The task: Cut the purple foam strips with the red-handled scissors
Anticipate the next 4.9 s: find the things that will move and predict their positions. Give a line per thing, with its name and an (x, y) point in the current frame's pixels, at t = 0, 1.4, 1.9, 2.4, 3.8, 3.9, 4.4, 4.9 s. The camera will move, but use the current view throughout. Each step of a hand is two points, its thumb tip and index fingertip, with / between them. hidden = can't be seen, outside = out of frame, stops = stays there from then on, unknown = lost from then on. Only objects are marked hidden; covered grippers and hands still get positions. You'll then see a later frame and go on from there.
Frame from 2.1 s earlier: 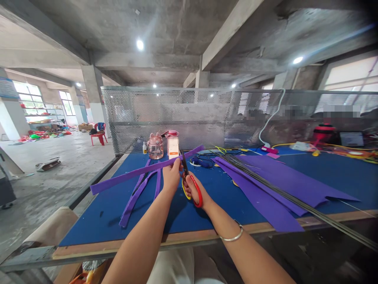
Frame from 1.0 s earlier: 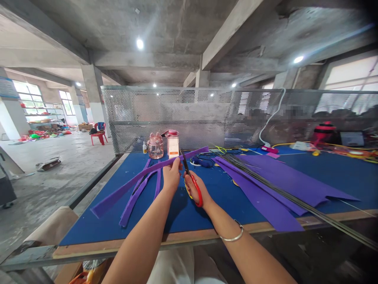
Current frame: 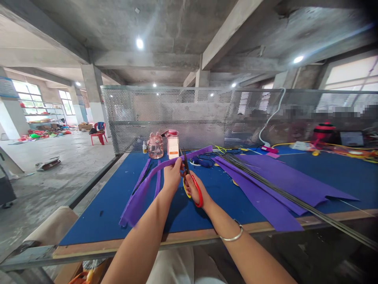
red-handled scissors: (187, 173) hidden hidden (202, 185) (198, 190) stops
long purple foam strip: (164, 164) (184, 178) (181, 190) (184, 185) (179, 177) stops
left hand: (181, 157)/(183, 164) (185, 187)/(183, 185) (183, 188)/(183, 203) (182, 186)/(183, 189) (182, 178)/(180, 186) stops

